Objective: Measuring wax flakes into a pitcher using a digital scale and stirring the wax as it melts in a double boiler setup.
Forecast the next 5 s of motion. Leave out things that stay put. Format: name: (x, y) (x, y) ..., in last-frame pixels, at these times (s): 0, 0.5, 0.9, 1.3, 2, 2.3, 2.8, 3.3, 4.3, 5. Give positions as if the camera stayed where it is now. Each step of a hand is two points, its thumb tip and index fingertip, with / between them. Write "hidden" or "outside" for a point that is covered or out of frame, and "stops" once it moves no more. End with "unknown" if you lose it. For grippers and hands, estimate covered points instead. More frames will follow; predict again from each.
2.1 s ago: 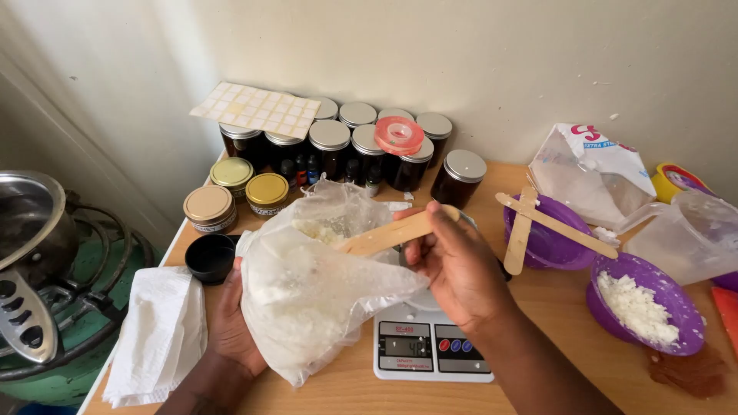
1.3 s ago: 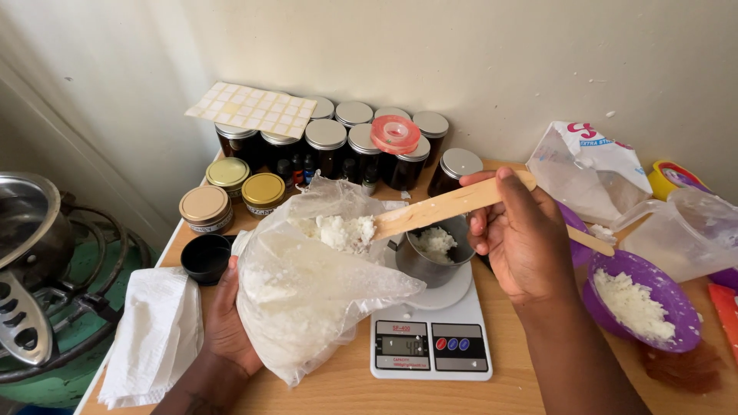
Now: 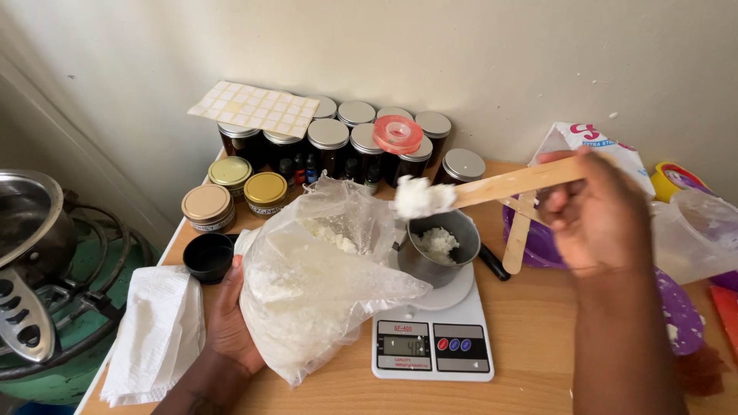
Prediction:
wide wooden stirring stick: (507, 184) (529, 189) (510, 198) (510, 210) (510, 216) (568, 188) (556, 190) (430, 311) (455, 211) (509, 212)
right hand: (576, 154)/(566, 161) (576, 148)/(534, 172) (541, 174)/(508, 188) (530, 197)/(506, 199) (530, 209)/(505, 206) (626, 156)/(576, 180) (663, 157)/(601, 170) (432, 322)/(422, 333) (523, 177)/(479, 189) (531, 193)/(503, 200)

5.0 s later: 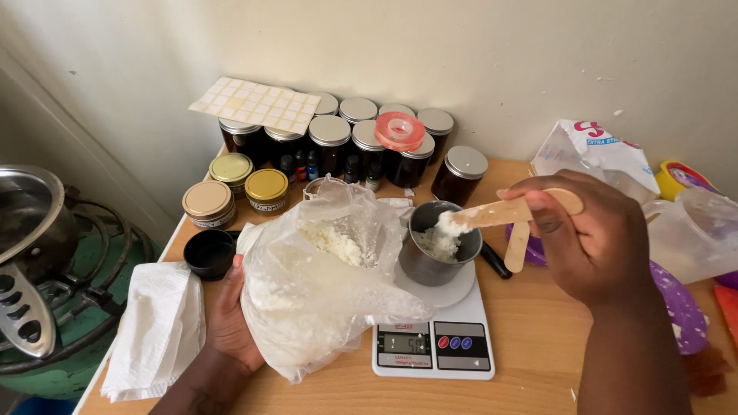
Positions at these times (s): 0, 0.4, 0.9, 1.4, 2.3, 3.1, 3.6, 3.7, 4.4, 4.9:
clear plastic bag of wax flakes: (317, 280) (319, 280) (320, 280) (317, 281) (318, 280) (307, 270) (316, 242) (332, 211) (573, 48) (514, 114)
wide wooden stirring stick: (513, 211) (530, 207) (558, 189) (423, 297) (554, 182) (491, 199) (501, 199) stops
left hand: (240, 259)/(284, 244) (243, 259)/(282, 241) (246, 260)/(279, 242) (241, 259)/(283, 244) (242, 258)/(281, 241) (227, 260)/(274, 240) (214, 271)/(289, 226) (223, 242)/(305, 190) (326, 259)/(333, 259) (337, 269)/(345, 272)
right hand: (534, 192)/(506, 198) (563, 181)/(528, 195) (624, 144)/(569, 173) (426, 301)/(401, 296) (627, 140)/(591, 159) (568, 153)/(555, 243) (296, 361)/(335, 246) (312, 299)/(330, 222) (576, 70)/(628, 51) (530, 123)/(543, 103)

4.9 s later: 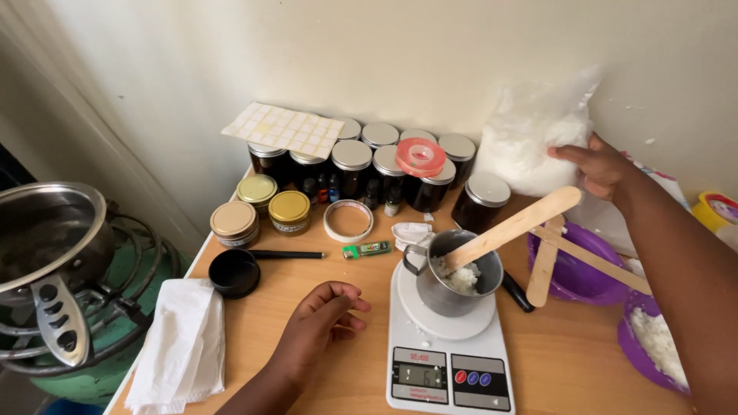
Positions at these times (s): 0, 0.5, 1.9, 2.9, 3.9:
clear plastic bag of wax flakes: (533, 141) (533, 153) (527, 157) stops
folded white paper towel: (179, 345) (179, 345) (179, 345) (317, 316) (344, 275)
steel saucepan: (40, 239) (40, 239) (40, 239) (40, 239) outside
left hand: (348, 294)/(356, 297) (359, 309)/(361, 285) (267, 337)/(238, 294) (244, 355)/(253, 341) (44, 262)/(62, 272)
right hand: (549, 150)/(563, 130) (543, 170)/(565, 162) (526, 329)/(524, 318) (332, 332)/(309, 312) (355, 297)/(341, 268)

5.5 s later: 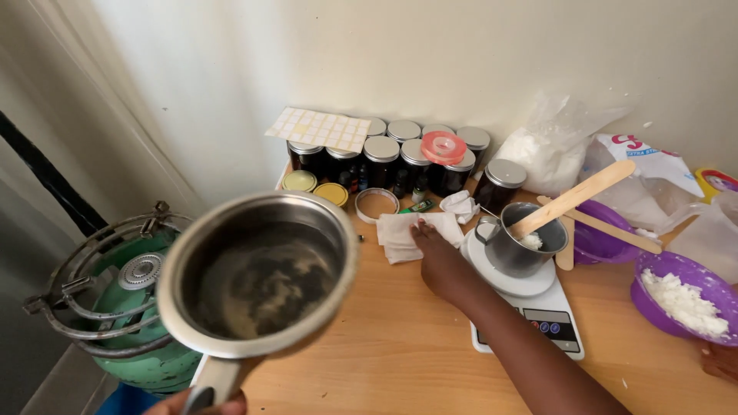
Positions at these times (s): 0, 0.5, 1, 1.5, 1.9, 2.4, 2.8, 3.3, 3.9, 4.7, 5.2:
wide wooden stirring stick: (571, 199) (571, 199) (571, 199) (572, 196) (584, 198) (504, 185) (436, 227) (459, 253) (463, 273) (448, 301) (462, 291)
steel saucepan: hidden hidden (419, 306) (409, 292) stops
small metal pitcher: (526, 240) (526, 240) (526, 240) (525, 238) (532, 236) (467, 250) (408, 276) (409, 285) (412, 289) stops
right hand: (438, 261)/(413, 227) (559, 218)/(586, 212) (534, 224)/(597, 200) (520, 237)/(582, 198) (523, 243)/(605, 193) (458, 276)/(526, 176) (397, 314)/(452, 211) (457, 243)/(459, 213) (465, 275)/(469, 255) (455, 304)/(444, 292) (487, 307)/(480, 298)

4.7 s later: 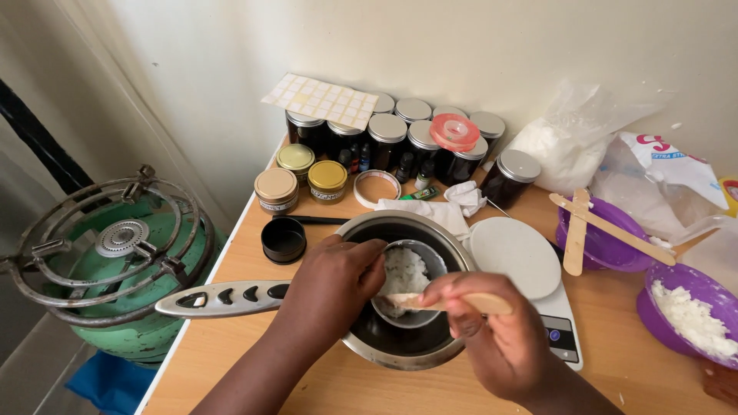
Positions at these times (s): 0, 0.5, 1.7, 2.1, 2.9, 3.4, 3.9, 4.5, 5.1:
wide wooden stirring stick: (447, 302) (465, 292) (437, 312) (465, 276) (456, 306) (498, 271) (474, 269) (445, 310) (461, 275)
left hand: (380, 261)/(375, 268) (380, 262)/(387, 254) (373, 259)/(372, 262) (376, 260)/(362, 275) (368, 259)/(356, 271) (370, 264)/(359, 275) (375, 266)/(365, 276) (371, 264)/(374, 268) (377, 270)/(377, 270)
right hand: (458, 310)/(446, 296) (495, 317)/(488, 306) (434, 351)/(435, 347) (473, 289)/(468, 274) (456, 318)/(446, 305) (512, 263)/(518, 252) (501, 260)/(494, 255) (496, 331)/(452, 332) (470, 280)/(458, 271)

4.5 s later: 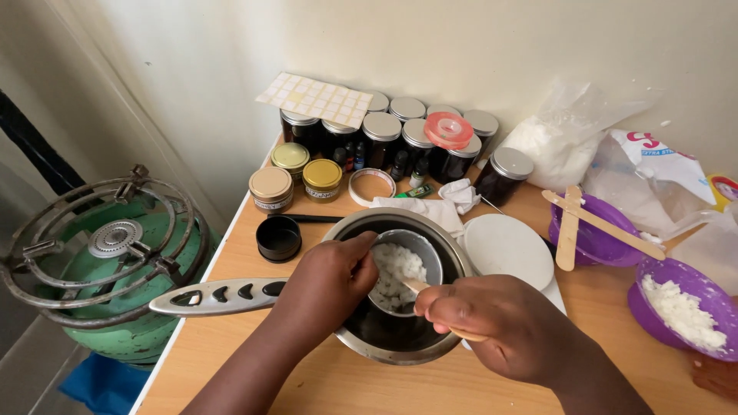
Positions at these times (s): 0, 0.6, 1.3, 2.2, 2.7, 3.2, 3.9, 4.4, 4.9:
wide wooden stirring stick: (438, 305) (453, 270) (431, 287) (432, 302) (439, 299) (441, 294) (441, 290) (470, 262) (467, 265)
left hand: (365, 261)/(368, 265) (371, 267)/(371, 268) (364, 260)/(373, 245) (364, 263)/(361, 267) (367, 265)/(365, 267) (364, 262)/(376, 242) (362, 263)/(361, 265) (365, 260)/(375, 239) (367, 266)/(380, 252)
right hand: (488, 325)/(445, 327) (462, 275)/(451, 266) (434, 297)/(419, 289) (449, 304)/(425, 306) (441, 301)/(422, 295) (453, 315)/(431, 308) (444, 299)/(417, 289) (486, 270)/(470, 261) (485, 251)/(474, 245)

